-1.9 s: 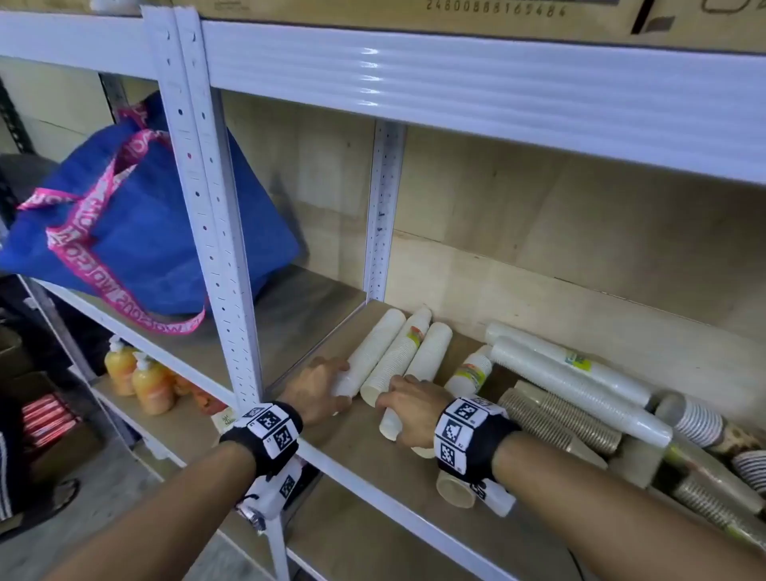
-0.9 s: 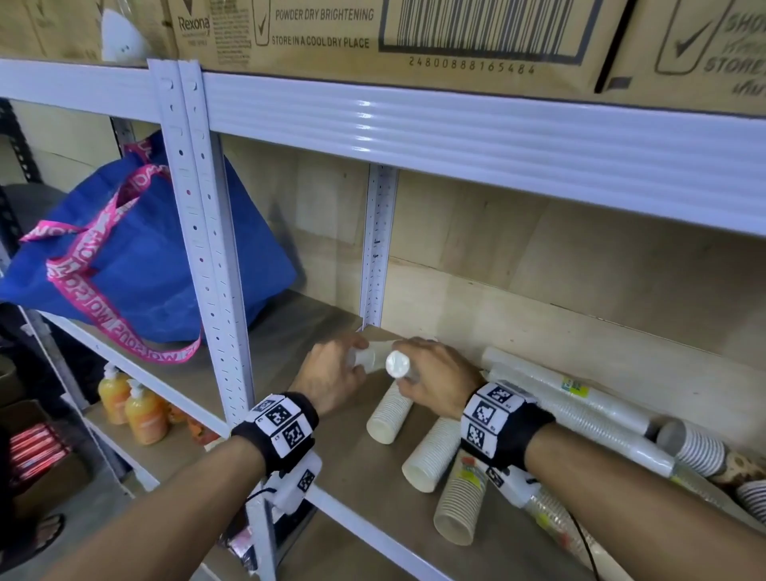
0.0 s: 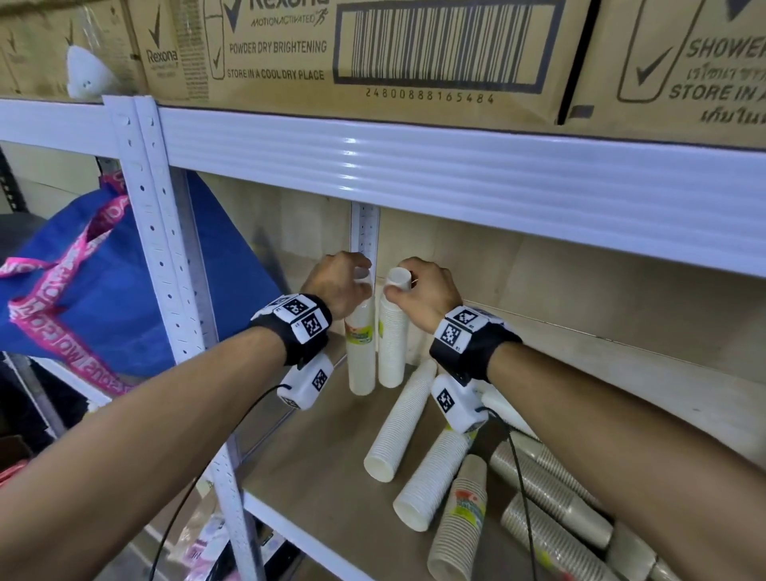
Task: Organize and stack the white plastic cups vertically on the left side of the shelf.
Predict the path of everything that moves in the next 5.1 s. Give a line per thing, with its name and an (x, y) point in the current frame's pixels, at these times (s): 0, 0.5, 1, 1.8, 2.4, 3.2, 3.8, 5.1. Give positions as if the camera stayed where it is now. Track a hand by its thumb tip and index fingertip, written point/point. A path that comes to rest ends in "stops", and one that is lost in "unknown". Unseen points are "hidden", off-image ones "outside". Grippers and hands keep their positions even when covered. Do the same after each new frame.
tall white cup stack: (360, 339) (355, 335) (358, 334) (359, 335) (359, 332) (351, 322) stops
tall white cup stack: (401, 419) (401, 419) (401, 419) (401, 419) (401, 419) (401, 419) (384, 416) (399, 401)
tall white cup stack: (436, 472) (436, 472) (436, 472) (436, 472) (436, 472) (436, 472) (428, 459) (432, 440)
left hand: (368, 283)/(370, 261) (364, 283)/(364, 260) (369, 281)/(368, 261) (371, 283)/(371, 265) (371, 280)/(372, 262) (411, 328)/(406, 311) (411, 420)/(399, 385) (409, 428)/(400, 393)
right hand: (387, 288)/(392, 279) (378, 290)/(384, 282) (384, 287)/(391, 281) (379, 291)/(390, 267) (386, 294)/(397, 263) (446, 380)/(457, 358) (441, 414)/(476, 428) (431, 414)/(459, 417)

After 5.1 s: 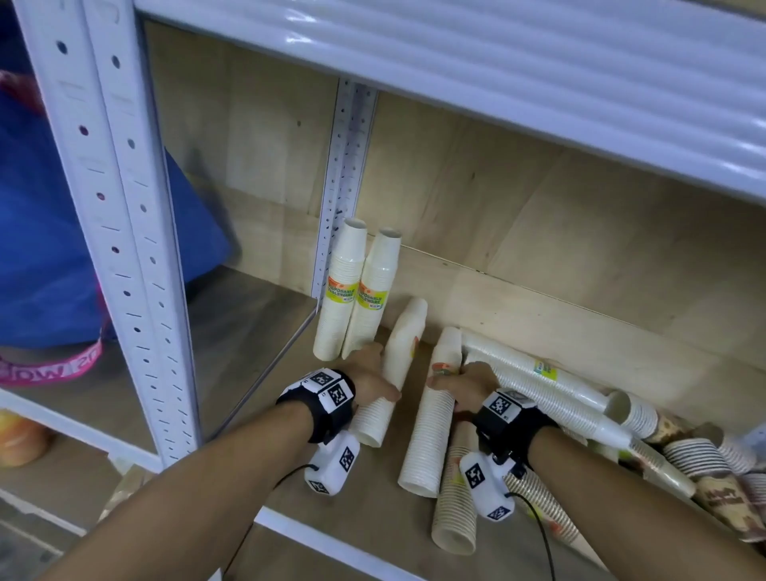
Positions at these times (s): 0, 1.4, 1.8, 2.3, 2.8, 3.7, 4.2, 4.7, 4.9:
tall white cup stack: (390, 371) (416, 355) (426, 363) (433, 362) (436, 363) (406, 347) (345, 322) stops
tall white cup stack: (432, 412) (461, 370) (469, 376) (468, 373) (467, 372) (445, 348) (381, 326) (371, 322) (373, 323)
left hand: (402, 399)/(386, 361) (438, 363)/(422, 314) (467, 293)/(450, 276) (467, 297)/(463, 276) (468, 294)/(466, 276) (430, 274)/(433, 258) (363, 251)/(369, 232) (351, 252)/(358, 234) (363, 243)/(368, 225)
right hand: (422, 383)/(443, 383) (449, 348)/(471, 308) (470, 302)/(479, 291) (474, 301)/(484, 291) (472, 301)/(480, 289) (452, 280)/(460, 269) (386, 271)/(391, 260) (373, 268)/(381, 255) (379, 267)/(389, 242)

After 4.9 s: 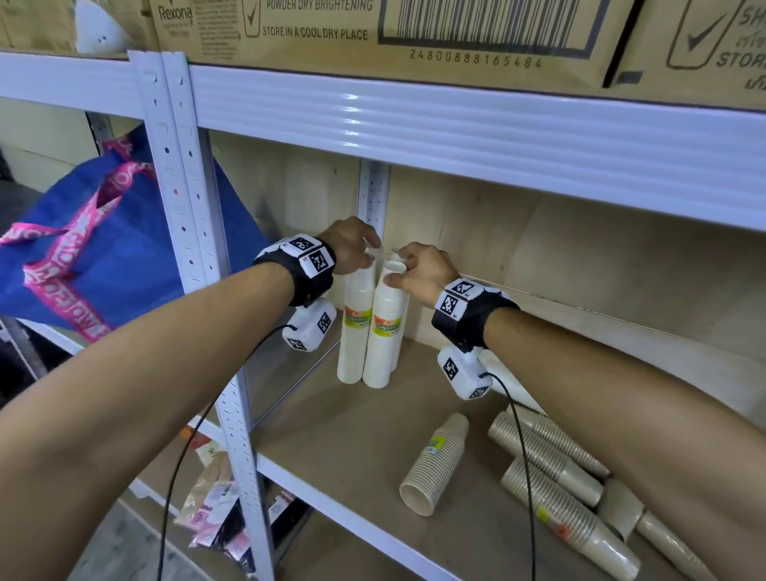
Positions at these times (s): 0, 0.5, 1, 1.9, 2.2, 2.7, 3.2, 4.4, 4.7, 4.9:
tall white cup stack: (509, 386) (509, 386) (509, 386) (580, 410) (578, 407) (577, 385) (520, 301) (398, 355) (401, 356) (405, 359)
tall white cup stack: (547, 375) (547, 375) (547, 375) (565, 383) (564, 382) (580, 371) (561, 337) (426, 353) stops
left hand: (373, 259)/(379, 244) (458, 249)/(465, 235) (571, 350)/(571, 329) (540, 411)/(551, 391) (533, 411)/(544, 390) (530, 391)/(543, 368) (499, 330)/(495, 302) (403, 383)/(397, 348) (405, 361)/(393, 325) (404, 312)/(396, 280)
right hand: (386, 277)/(398, 258) (518, 281)/(532, 259) (622, 382)/(639, 355) (614, 409)/(612, 394) (615, 406)/(611, 393) (635, 393)/(625, 381) (600, 300)/(605, 294) (436, 302)/(426, 284) (432, 294)/(433, 283) (431, 294)/(439, 288)

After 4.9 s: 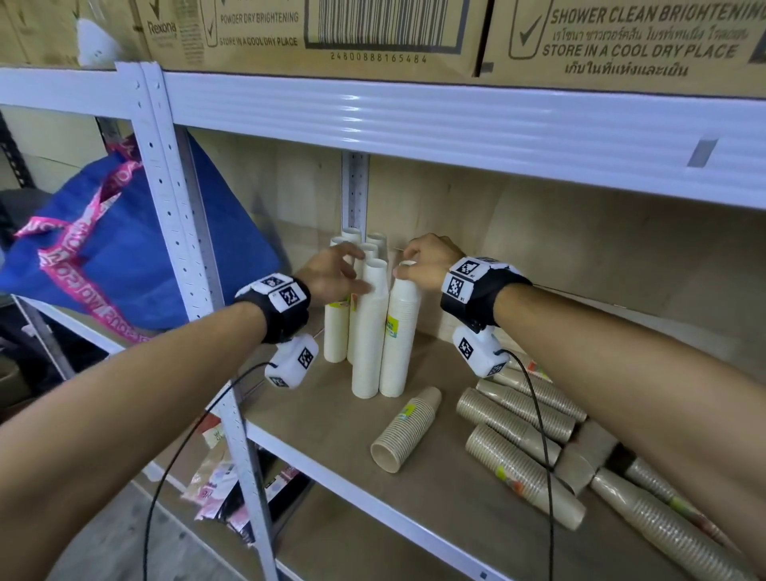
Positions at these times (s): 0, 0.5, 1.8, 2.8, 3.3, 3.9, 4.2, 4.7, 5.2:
tall white cup stack: (370, 328) (372, 332) (373, 332) (372, 333) (369, 331) (360, 330) (326, 316) (316, 313) (319, 312)
tall white cup stack: (400, 329) (402, 333) (403, 333) (404, 334) (403, 333) (392, 330) (359, 320) (347, 316) (350, 313)
left hand: (372, 288)/(366, 261) (385, 272)/(386, 263) (384, 272)/(391, 258) (390, 272)/(384, 261) (390, 273)/(387, 264) (375, 270)/(378, 258) (340, 258)/(344, 247) (332, 265)/(338, 250) (374, 231)/(375, 218)
right hand: (395, 272)/(405, 267) (407, 271)/(414, 265) (409, 269)/(403, 264) (410, 272)/(405, 263) (412, 274)/(403, 266) (395, 278)/(386, 264) (364, 270)/(358, 252) (349, 267)/(346, 250) (380, 260)/(378, 243)

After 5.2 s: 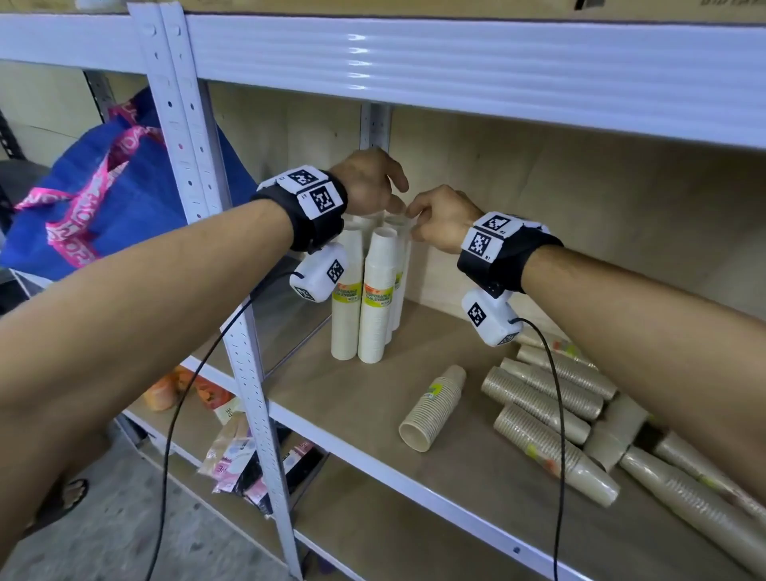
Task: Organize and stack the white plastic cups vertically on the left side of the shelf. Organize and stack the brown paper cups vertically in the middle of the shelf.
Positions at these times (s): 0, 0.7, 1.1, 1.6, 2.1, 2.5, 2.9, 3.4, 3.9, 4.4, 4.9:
brown paper cup stack: (432, 409) (432, 409) (434, 409) (438, 413) (447, 361) (452, 361) (450, 364) (454, 367) (455, 367) (455, 369) (441, 332)
brown paper cup stack: (555, 454) (555, 454) (554, 452) (543, 451) (512, 388) (491, 376) (486, 380) (491, 378) (491, 378) (491, 378) (478, 341)
left hand: (407, 204)/(406, 189) (480, 367)/(477, 339) (456, 408)/(454, 368) (457, 414)/(455, 365) (453, 376)/(454, 335) (457, 381)/(454, 332) (456, 356)/(460, 317) (471, 335)/(468, 321) (470, 337)/(470, 317) (473, 336)/(472, 322) (454, 303)/(458, 289)
right hand: (411, 235)/(408, 217) (532, 404)/(534, 374) (545, 466)/(554, 442) (544, 479)/(543, 419) (517, 394)/(519, 364) (491, 366)/(487, 342) (481, 361)/(479, 334) (484, 348)/(491, 333) (490, 351)/(484, 331) (489, 352)/(486, 335) (477, 318)/(478, 303)

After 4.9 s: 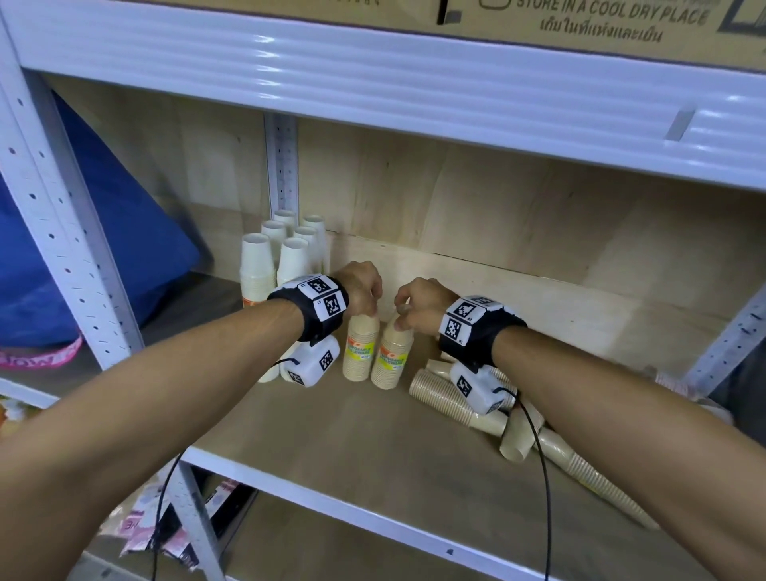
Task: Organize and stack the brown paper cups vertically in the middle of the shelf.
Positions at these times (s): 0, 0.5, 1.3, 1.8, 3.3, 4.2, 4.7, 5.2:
brown paper cup stack: (360, 344) (376, 301) (384, 300) (399, 300) stops
brown paper cup stack: (393, 351) (404, 297) (411, 296) (424, 299) stops
brown paper cup stack: (457, 403) (457, 403) (457, 403) (457, 403) (452, 389) (431, 351) (432, 358) (433, 362)
brown paper cup stack: (440, 369) (440, 369) (440, 369) (440, 369) (484, 362) (472, 361) (479, 368) (482, 375)
left hand: (375, 312)/(377, 297) (376, 282)/(382, 273) (387, 281)/(393, 264) (447, 333)/(453, 314) (427, 395)/(449, 376) (434, 374)/(431, 332) (440, 360)/(439, 324) (448, 333)/(450, 319)
right hand: (397, 325)/(397, 310) (405, 297)/(406, 288) (415, 297)/(413, 275) (467, 358)/(465, 338) (492, 395)/(490, 386) (444, 390)/(457, 358) (448, 369)/(466, 344) (458, 338)/(470, 336)

